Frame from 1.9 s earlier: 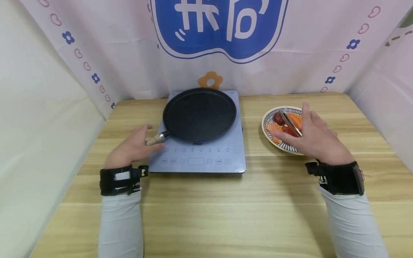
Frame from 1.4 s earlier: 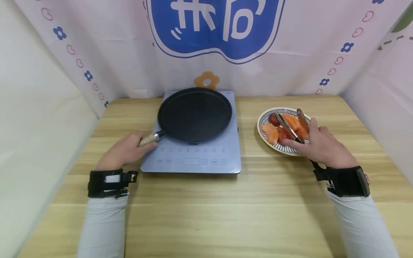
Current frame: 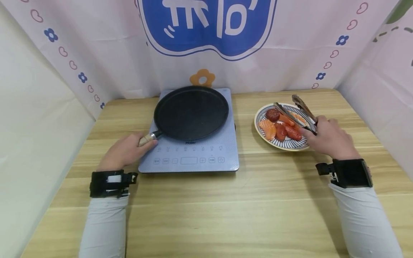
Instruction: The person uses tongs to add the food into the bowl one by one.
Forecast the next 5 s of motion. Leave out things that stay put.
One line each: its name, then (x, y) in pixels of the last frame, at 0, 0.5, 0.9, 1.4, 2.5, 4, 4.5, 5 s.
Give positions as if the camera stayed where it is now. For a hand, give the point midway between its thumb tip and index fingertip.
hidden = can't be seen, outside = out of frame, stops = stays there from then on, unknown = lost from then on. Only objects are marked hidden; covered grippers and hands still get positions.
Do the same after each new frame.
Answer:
metal tongs with black handles: (301, 118) (305, 118) (302, 119) (292, 120) (284, 121) (287, 120) stops
right hand: (301, 128) (303, 129) (301, 129) (292, 128) (284, 128) (284, 125) (283, 123) (282, 122)

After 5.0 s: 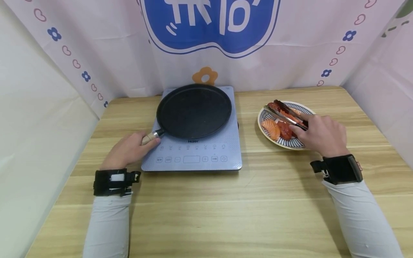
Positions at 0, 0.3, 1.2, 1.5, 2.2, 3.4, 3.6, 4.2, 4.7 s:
metal tongs with black handles: (289, 117) (289, 116) (283, 115) (280, 114) (267, 112) (244, 111) (241, 112) (238, 113) (236, 112)
dark red sausage slice: (273, 107) (273, 105) (265, 104) (262, 103) (249, 103) (225, 104) (222, 105) (220, 108) (219, 108)
right hand: (286, 121) (286, 121) (278, 119) (276, 119) (264, 122) (245, 121) (240, 121) stops

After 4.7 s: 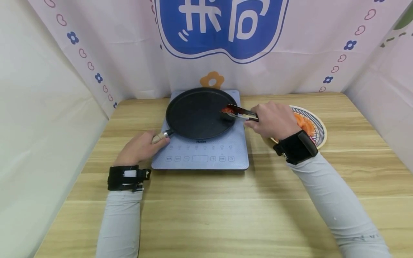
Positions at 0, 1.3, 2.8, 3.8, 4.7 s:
metal tongs with black handles: (243, 114) (243, 116) (249, 119) (266, 117) (279, 114)
right hand: (246, 123) (246, 125) (250, 130) (268, 130) (276, 122)

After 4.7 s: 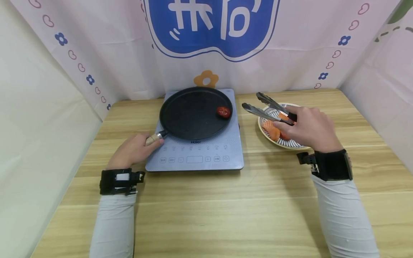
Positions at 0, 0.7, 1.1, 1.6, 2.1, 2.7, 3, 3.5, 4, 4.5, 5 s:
metal tongs with black handles: (273, 113) (281, 113) (285, 114) (290, 113) (294, 114) (298, 115) (300, 116) (300, 116) (302, 117) (300, 118) (299, 118)
right hand: (270, 121) (275, 122) (281, 123) (286, 120) (291, 122) (296, 126) stops

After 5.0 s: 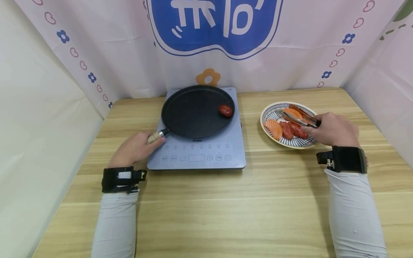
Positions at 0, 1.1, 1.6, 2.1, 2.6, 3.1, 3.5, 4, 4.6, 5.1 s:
metal tongs with black handles: (302, 118) (300, 118) (299, 118) (298, 117) (298, 116) (297, 117) (297, 117) (295, 115) stops
orange salmon slice: (294, 113) (293, 113) (290, 113) (288, 113) (287, 113) (286, 113) (285, 113) (283, 112) (280, 111) (278, 110)
right hand: (299, 127) (298, 123) (295, 122) (294, 122) (293, 121) (292, 121) (292, 121) (291, 120) stops

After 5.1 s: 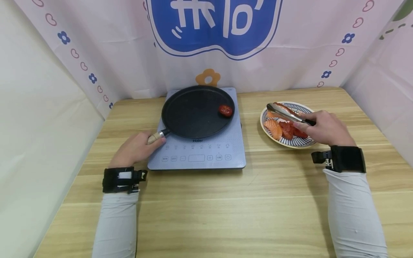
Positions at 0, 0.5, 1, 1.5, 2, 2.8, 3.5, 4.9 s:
metal tongs with black handles: (292, 115) (291, 114) (289, 114) (287, 114) (286, 114) (283, 114) (280, 114) (270, 114)
orange salmon slice: (278, 110) (276, 110) (274, 109) (272, 110) (270, 110) (267, 109) (263, 110) (253, 110)
right hand: (288, 119) (288, 119) (286, 119) (285, 120) (284, 120) (281, 119) (278, 120) (270, 121)

